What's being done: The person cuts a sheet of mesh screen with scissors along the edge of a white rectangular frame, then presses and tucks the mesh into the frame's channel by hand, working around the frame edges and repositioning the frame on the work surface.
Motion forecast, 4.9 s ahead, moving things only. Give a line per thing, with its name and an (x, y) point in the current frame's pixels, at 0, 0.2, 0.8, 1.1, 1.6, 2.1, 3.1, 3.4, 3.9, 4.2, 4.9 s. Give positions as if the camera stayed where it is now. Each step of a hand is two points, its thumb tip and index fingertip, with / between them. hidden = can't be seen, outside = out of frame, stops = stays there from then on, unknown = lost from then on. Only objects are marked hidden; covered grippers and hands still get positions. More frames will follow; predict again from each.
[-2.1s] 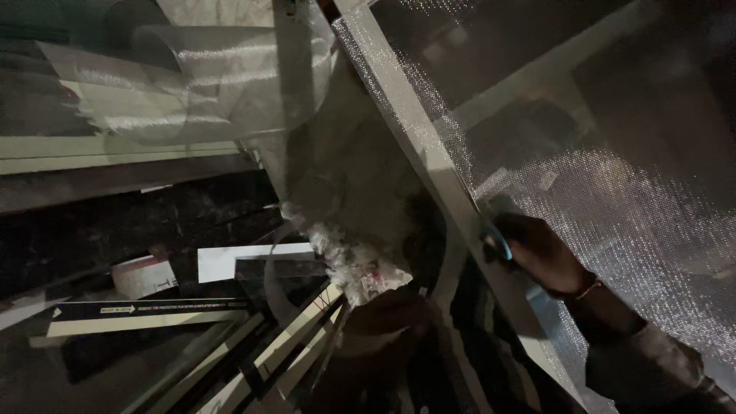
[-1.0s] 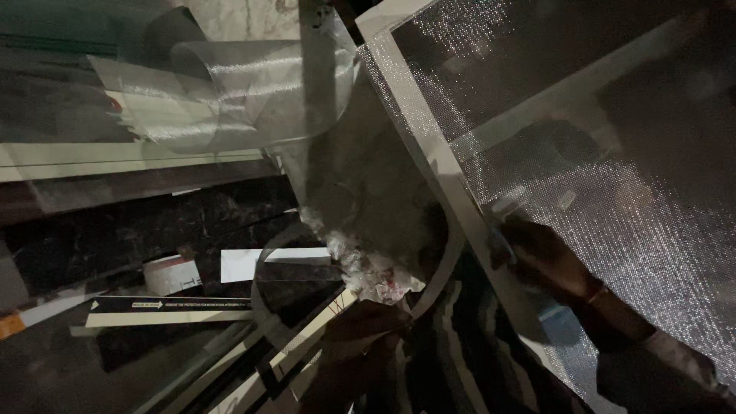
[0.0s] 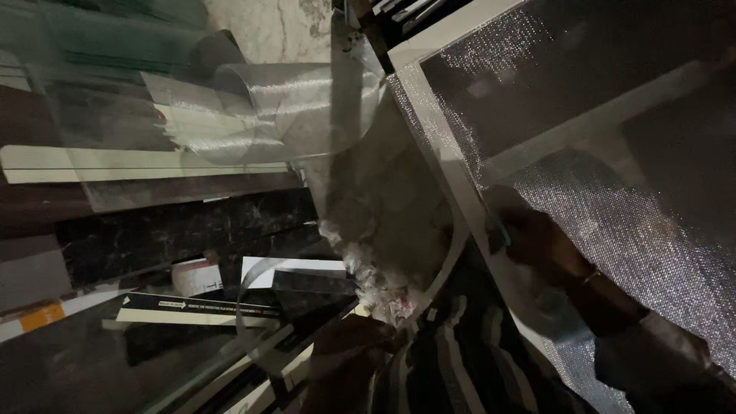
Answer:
blue-handled scissors: (495, 221) (489, 216) (486, 208) (500, 225) (486, 194) (480, 186) (480, 194) (482, 198) (477, 185) (472, 178) (473, 178)
narrow strip of mesh: (425, 299) (424, 302) (409, 279) (403, 270) (393, 261) (395, 268) (387, 169) (391, 153) (386, 156) (388, 150) (370, 151)
left hand: (365, 338)/(380, 326) (388, 358)/(396, 338) (342, 337)/(353, 326) (323, 332)/(334, 321) (300, 300)/(311, 290) (302, 292)/(314, 284) (418, 210)/(421, 213) (423, 179)/(423, 186) (421, 190)/(421, 188) (424, 190)/(429, 182) (406, 185)/(402, 189)
right hand: (501, 239)/(495, 236) (497, 222)/(488, 224) (494, 206)/(482, 205) (506, 226)/(499, 232) (495, 190)/(488, 205) (486, 187)/(481, 199) (486, 200)/(481, 202) (483, 204)/(479, 207) (474, 181)/(473, 199) (477, 178)/(474, 195) (481, 175)/(473, 194)

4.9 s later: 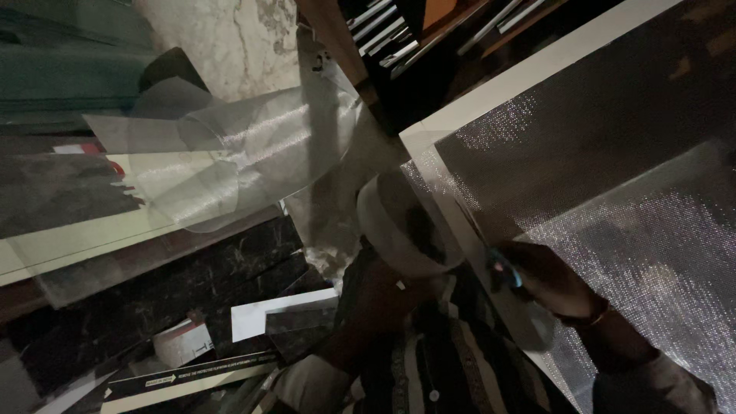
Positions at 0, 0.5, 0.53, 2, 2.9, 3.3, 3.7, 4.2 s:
blue-handled scissors: (496, 258) (494, 247) (493, 246) (472, 224) (471, 219) (466, 223) (455, 201) (443, 197)
narrow strip of mesh: (389, 241) (369, 251) (369, 251) (362, 255) (356, 240) (342, 222) (342, 231) (341, 237)
left hand: (435, 284)/(427, 280) (420, 279)/(415, 276) (420, 280)/(415, 274) (407, 279)/(401, 271) (369, 262)/(362, 270) (346, 238)/(343, 224) (363, 245)/(355, 260) (356, 258)/(349, 257)
right hand: (506, 259)/(495, 271) (513, 251)/(495, 260) (506, 248)/(493, 259) (487, 237)/(470, 231) (476, 224)/(470, 235) (475, 236)/(468, 238) (461, 211)/(454, 213) (450, 212)/(445, 207)

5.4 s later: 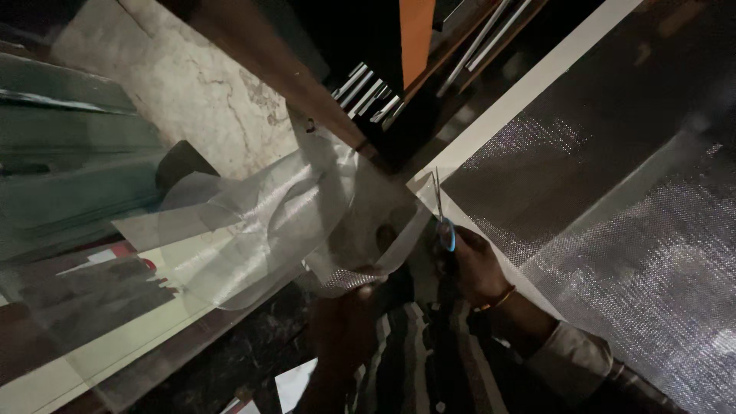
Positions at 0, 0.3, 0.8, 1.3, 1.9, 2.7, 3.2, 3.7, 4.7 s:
blue-handled scissors: (444, 223) (442, 224) (442, 285) (447, 325) (453, 383) outside outside outside outside
narrow strip of mesh: (354, 274) (353, 274) (343, 263) (160, 190) hidden hidden hidden hidden hidden
left hand: (365, 286)/(375, 276) (358, 289)/(363, 275) (329, 274)/(332, 278) (160, 183)/(169, 159) (339, 175)/(310, 141) outside outside outside outside
right hand: (448, 228)/(437, 237) (443, 230)/(437, 240) (453, 277)/(447, 278) (489, 307)/(472, 303) (464, 392)/(464, 375) outside outside outside outside

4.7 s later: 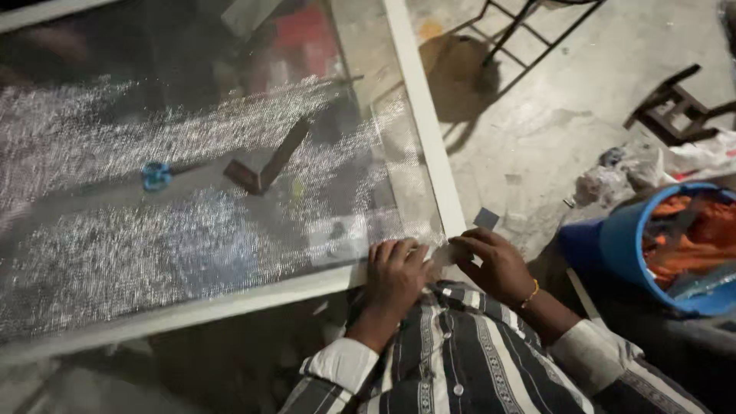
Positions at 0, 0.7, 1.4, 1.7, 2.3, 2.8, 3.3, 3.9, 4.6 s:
small dark hand tool: (444, 254) (447, 254) (447, 246) (434, 259) (412, 250) (408, 248) (400, 253) hidden hidden
left hand: (430, 264)/(426, 248) (432, 252)/(431, 241) (434, 244)/(431, 240) (421, 262)/(416, 249) (413, 254)/(413, 250) (405, 256)/(408, 252) (397, 264)/(401, 257) (368, 266)/(376, 260) (341, 271)/(352, 266)
right hand: (456, 259)/(451, 240) (446, 241)/(448, 237) (445, 234)/(459, 222) (453, 260)/(448, 235) (426, 257)/(428, 246) (425, 254)/(429, 245) (429, 263)/(433, 246) (431, 246)/(436, 237) (427, 243)/(429, 235)

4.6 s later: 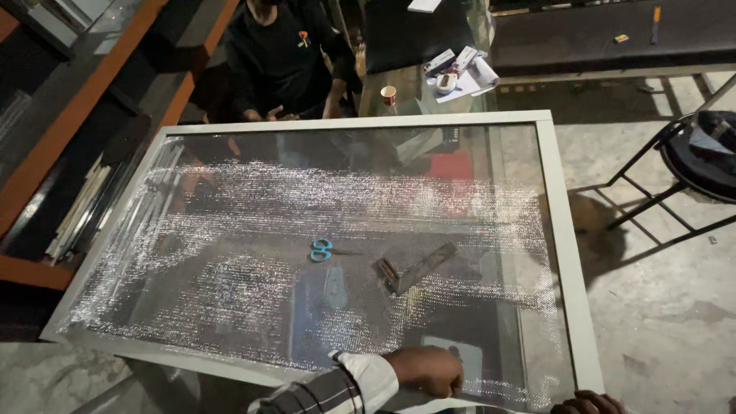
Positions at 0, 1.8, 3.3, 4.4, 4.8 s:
small dark hand tool: hidden hidden (388, 371) (346, 360) (330, 367)
left hand: (441, 395)/(452, 395) (405, 375)/(410, 371) (380, 387)/(389, 383) (336, 375)/(343, 371) (319, 375)/(328, 369)
right hand: (544, 403)/(548, 395) (484, 411)/(485, 388) (407, 384)/(417, 387) stops

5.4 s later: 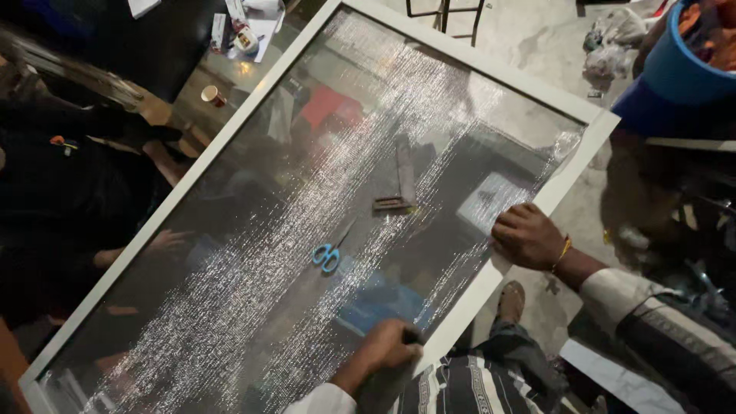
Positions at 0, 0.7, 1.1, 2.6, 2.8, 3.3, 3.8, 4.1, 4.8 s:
small dark hand tool: (412, 337) (409, 342) (398, 345) (375, 373) (374, 374) (368, 389) (361, 406) outside outside
left hand: (419, 354)/(420, 343) (419, 350)/(413, 337) (409, 354)/(405, 344) (386, 388)/(388, 375) (385, 385)/(386, 373) (370, 384)/(369, 371) outside/(365, 408) outside/(359, 408) outside/(354, 406)
right hand: (494, 243)/(500, 235) (417, 356)/(416, 339) (410, 351)/(416, 340) (407, 337)/(421, 339) (407, 336)/(422, 339) (410, 334)/(423, 337) (405, 341)/(413, 338) (353, 407)/(353, 391) (354, 397)/(350, 390)

